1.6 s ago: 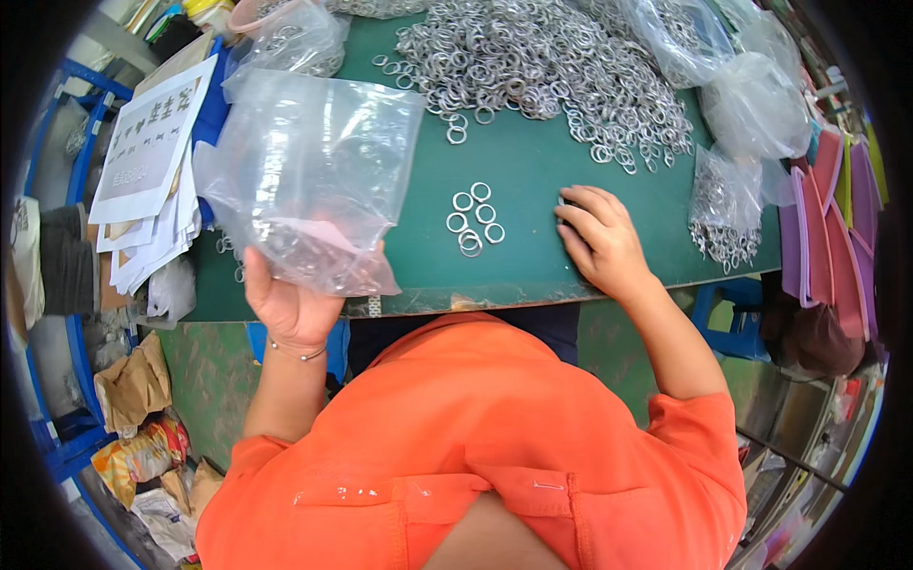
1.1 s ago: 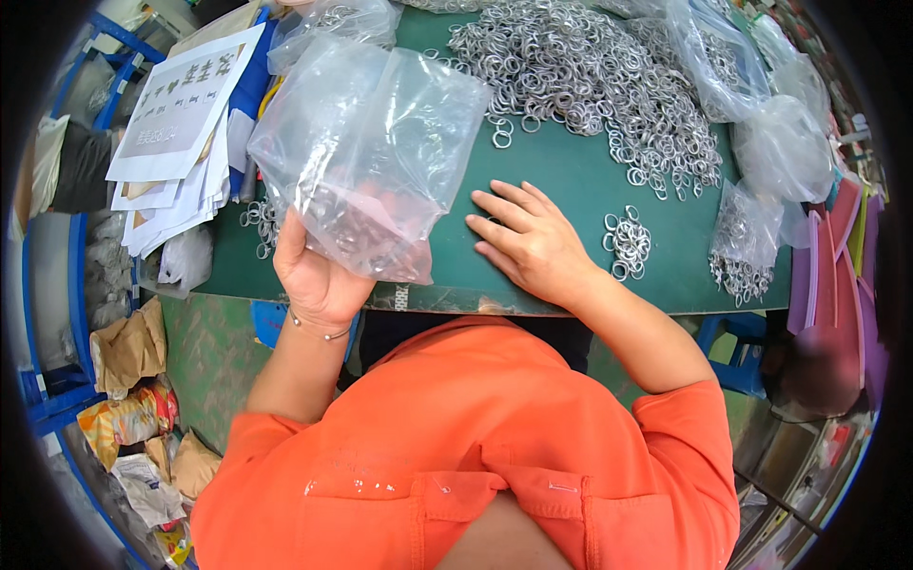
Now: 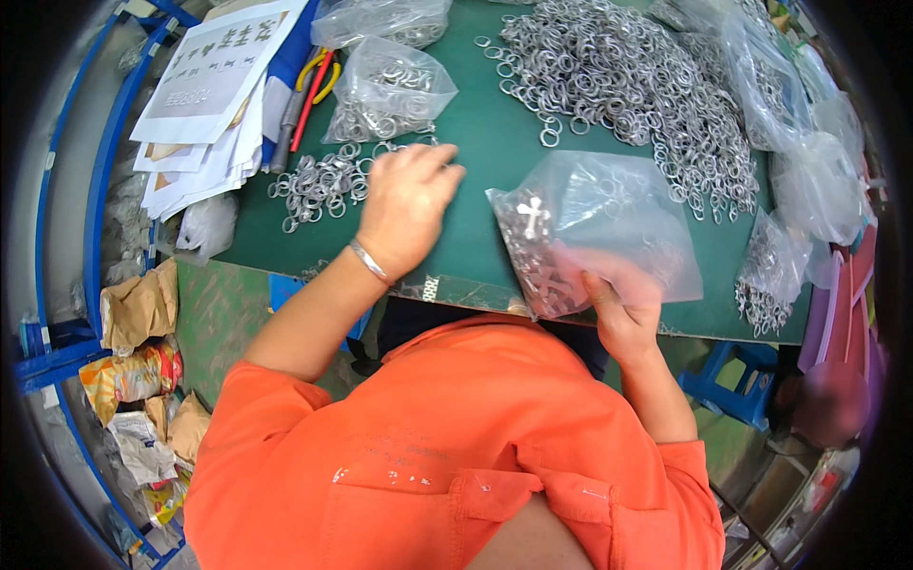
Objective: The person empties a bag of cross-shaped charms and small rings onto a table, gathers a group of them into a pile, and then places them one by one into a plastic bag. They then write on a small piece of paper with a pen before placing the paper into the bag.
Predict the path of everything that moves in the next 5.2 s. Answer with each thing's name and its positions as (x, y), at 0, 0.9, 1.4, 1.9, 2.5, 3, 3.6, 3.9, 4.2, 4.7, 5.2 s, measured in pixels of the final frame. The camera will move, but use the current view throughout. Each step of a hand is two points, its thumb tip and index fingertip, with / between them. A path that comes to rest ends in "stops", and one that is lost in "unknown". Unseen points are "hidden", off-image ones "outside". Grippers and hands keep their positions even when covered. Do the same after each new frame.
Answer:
clear plastic bag: (596, 231) (520, 197) (519, 213) (548, 245) (688, 69) (523, 67) stops
small white paper slip: hidden (545, 210) (549, 217) (551, 246) (552, 280) stops
pile of silver cross charms: (535, 254) (513, 250) (527, 261) (544, 204) (531, 227) stops
silver cross charm: hidden hidden hidden hidden hidden hidden (577, 186) (590, 181) (587, 183) (580, 185) (608, 258)
silver cross charm: hidden hidden hidden hidden hidden hidden (507, 180) (531, 166) (541, 175) stops
left hand: (439, 187)/(457, 171) (455, 269)/(439, 263) (472, 279)/(462, 266) (458, 250)/(427, 221) (489, 272)/(492, 238) (475, 177)/(476, 152) (523, 184)/(508, 168) (524, 158)/(525, 154) (522, 161)/(534, 152) stops
right hand: (585, 272)/(569, 258) (561, 294)/(578, 289) (585, 302)/(590, 299) (569, 272)/(570, 224) (695, 67)/(688, 52) (593, 195)/(586, 176) (587, 197)/(589, 178) (597, 187)/(596, 180) (599, 191)/(595, 180) (593, 192)/(591, 181) (619, 252)/(616, 248)

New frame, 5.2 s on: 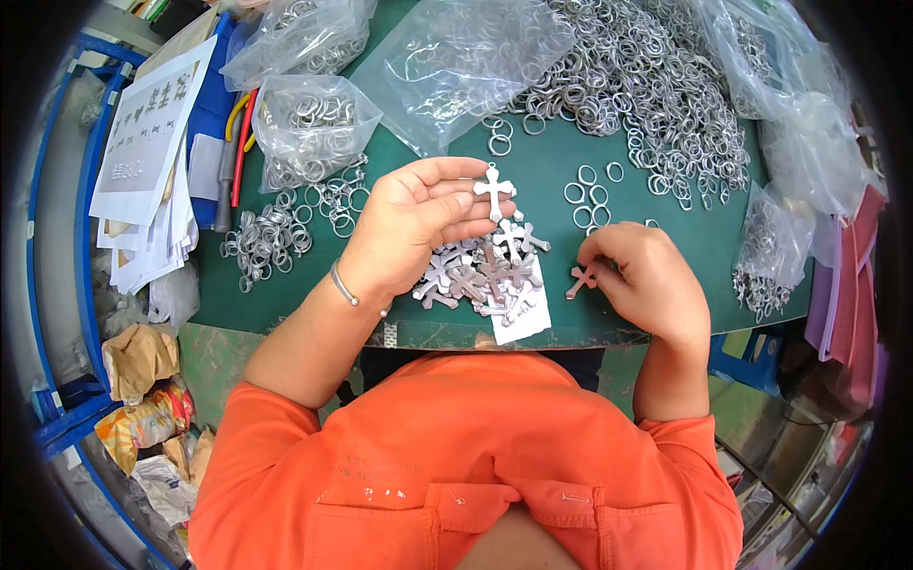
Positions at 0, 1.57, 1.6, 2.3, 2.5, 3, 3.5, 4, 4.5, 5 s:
silver cross charm: (494, 191) (478, 192) (478, 192) (464, 191) (463, 191) (469, 193) (471, 198) (452, 186) (462, 195) (464, 198)
silver cross charm: hidden (507, 196) (506, 196) (490, 203) (489, 202) (495, 208) (498, 212) (472, 189) (481, 194) (484, 198)
silver cross charm: hidden hidden hidden hidden (521, 228) (525, 195) (511, 203) (481, 191) (492, 195) (496, 198)
silver cross charm: hidden hidden hidden hidden hidden (538, 240) (538, 240) (538, 240) (518, 179) (579, 207)
left hand: (472, 188)/(484, 166) (472, 191)/(488, 165) (473, 192)/(489, 165) (479, 197)/(484, 166) (479, 200)/(484, 168) (482, 204)/(491, 175) (480, 204)/(492, 180) (472, 195)/(481, 161) (473, 211)/(490, 163) (484, 214)/(499, 163)
right hand: (596, 263)/(592, 259) (520, 202)/(517, 185) (519, 202)/(516, 185) (528, 245)/(522, 219) (528, 226)/(523, 207) (547, 185)/(536, 174) (542, 186)/(522, 176) (561, 248)/(562, 232) (539, 207)/(539, 198) (539, 186)/(537, 170)

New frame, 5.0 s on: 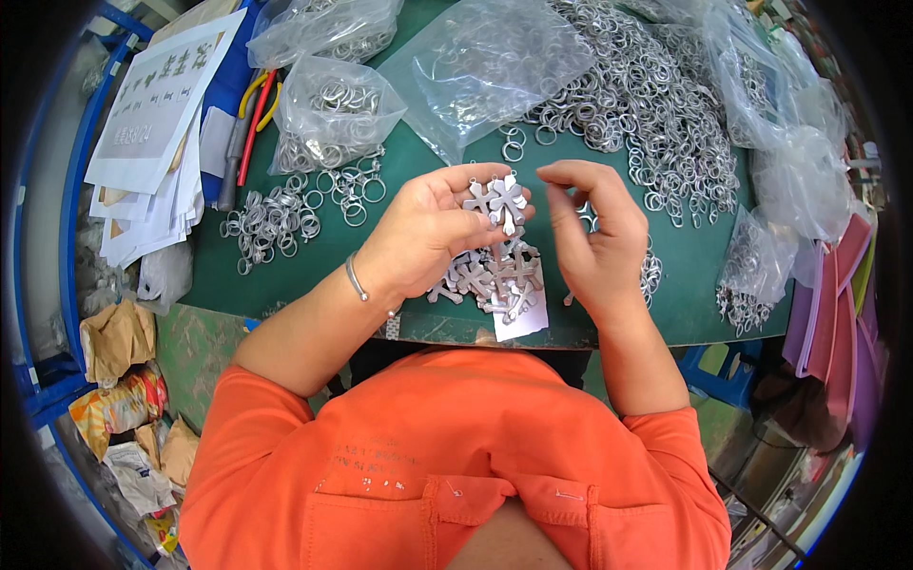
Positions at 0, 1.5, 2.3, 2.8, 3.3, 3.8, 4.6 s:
silver cross charm: (478, 198) (409, 165) (454, 202) (443, 192) (459, 211) (462, 219) (478, 287)
silver cross charm: (586, 215) (551, 189) stops
silver cross charm: hidden hidden (531, 273) (522, 279) (513, 236) (525, 219) (532, 291)
left hand: (497, 214)/(511, 169) (448, 153)/(452, 146) (495, 201)/(498, 204) (487, 188)/(483, 180) (505, 213)/(511, 214) (504, 232)/(512, 208) (521, 294)/(518, 298)
right hand: (550, 193)/(551, 178) (528, 237)/(520, 227) (549, 279)/(551, 252) (532, 272)/(545, 253) (524, 252)/(533, 239) (555, 215)/(549, 204) (548, 264)/(547, 253)

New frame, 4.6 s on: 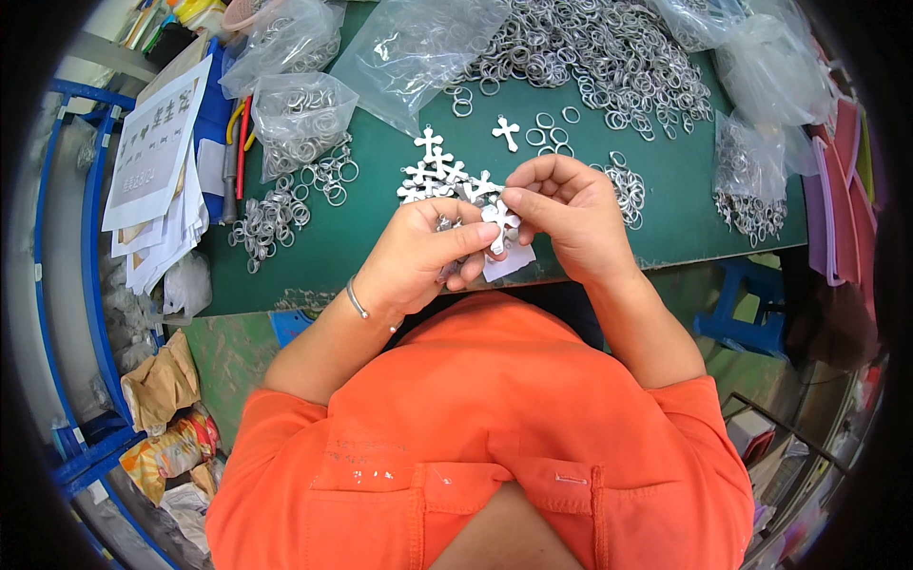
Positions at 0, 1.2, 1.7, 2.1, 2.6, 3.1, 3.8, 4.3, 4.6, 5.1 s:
silver cross charm: (448, 228) (408, 238) (405, 242) (421, 237) (420, 234) (416, 231) (427, 234) (421, 243) (419, 254) (439, 254)
silver cross charm: (499, 221) (591, 199) hidden hidden hidden hidden hidden (561, 210) stops
silver cross charm: hidden hidden (501, 231) (490, 220) (484, 232) (478, 227) (485, 237) (458, 225) hidden hidden
left hand: (490, 225)/(489, 232) (444, 224)/(447, 234) (436, 230)/(442, 240) (465, 233)/(467, 206) (457, 223)/(461, 223) (447, 219)/(453, 219) (466, 224)/(470, 224) (438, 213)/(451, 210) (440, 214)/(451, 219) (473, 243)/(478, 251)
right hand: (508, 191)/(507, 184) (592, 176)/(594, 172) (521, 226)/(525, 219) (519, 219)/(525, 215) (516, 258)/(507, 236) (532, 211)/(529, 197) (522, 249)/(523, 237) (516, 257)/(514, 248) (523, 267)/(525, 261) (513, 269)/(514, 267)

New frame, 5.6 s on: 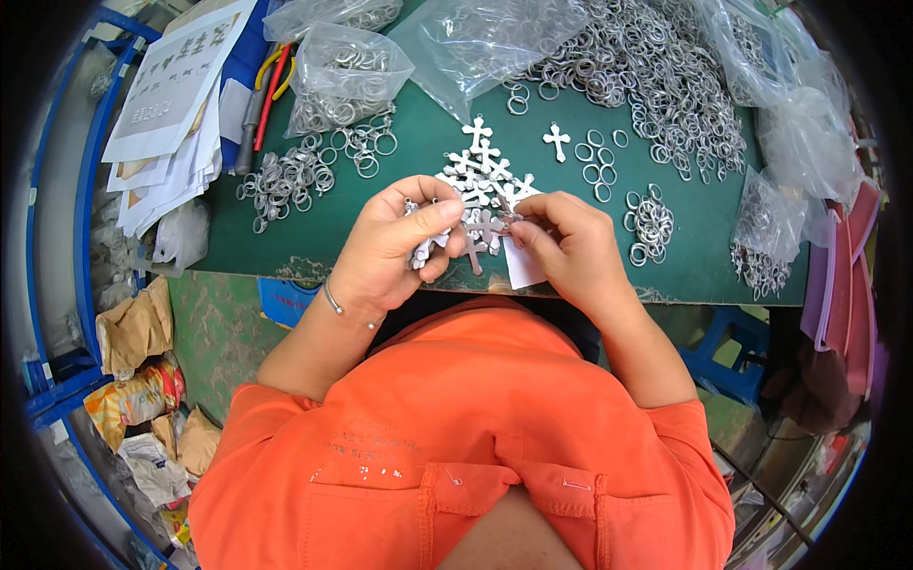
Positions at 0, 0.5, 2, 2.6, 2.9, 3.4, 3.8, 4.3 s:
silver cross charm: (425, 235) (460, 232) (442, 255) (433, 246) (452, 245) (423, 233) (446, 239) (442, 223)
silver cross charm: (509, 218) (528, 237) (478, 233) hidden hidden hidden hidden hidden
silver cross charm: hidden hidden hidden (527, 195) (506, 227) (451, 202) hidden hidden
silver cross charm: hidden hidden hidden hidden hidden hidden (511, 180) (476, 171)
left hand: (447, 205)/(455, 201) (502, 229)/(499, 226) (486, 211)/(495, 216) (451, 182)/(470, 180) (478, 194)/(487, 205) (433, 166)/(438, 181) (467, 174)/(481, 185) (436, 149)/(460, 168)
right hand: (517, 230)/(521, 204) (543, 223)/(539, 216) (565, 211)/(563, 197) (550, 208)/(551, 194) (523, 242)/(530, 230) (520, 224)/(527, 216) (543, 181)/(545, 174) (563, 23)/(583, 1)

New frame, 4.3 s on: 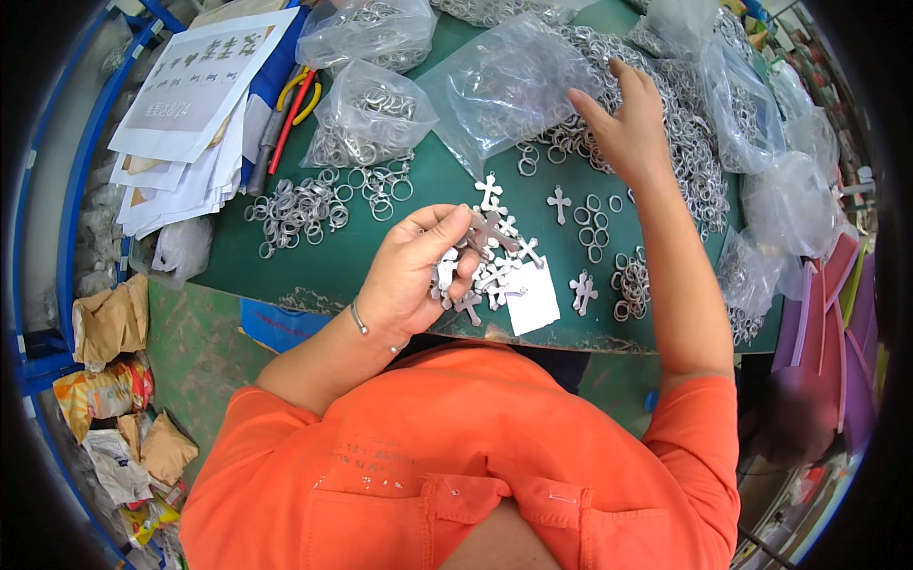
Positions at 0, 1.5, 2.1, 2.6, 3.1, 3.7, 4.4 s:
clear plastic bag: (502, 88) (475, 80) (427, 76) stops
silver cross charm: (447, 271) hidden hidden (447, 92) stops
silver cross charm: (489, 231) (503, 32) hidden hidden hidden hidden hidden
silver cross charm: hidden (525, 253) (525, 253) (522, 253) (459, 232) (462, 258) (434, 229)
silver cross charm: hidden hidden hidden hidden (512, 231) (497, 264) (436, 240)
left hand: (455, 207)/(474, 226) (487, 1)/outside (529, 122)/(534, 112) (514, 235)/(515, 230) (449, 210)/(460, 206) (487, 250)/(495, 250) (463, 210)/(464, 206)
right hand: (580, 91)/(601, 71) (509, 83)/(514, 82) (543, 263)/(548, 263) (541, 257)/(545, 252) (530, 237)/(530, 227) (521, 237)/(522, 225) (527, 229)/(531, 218)

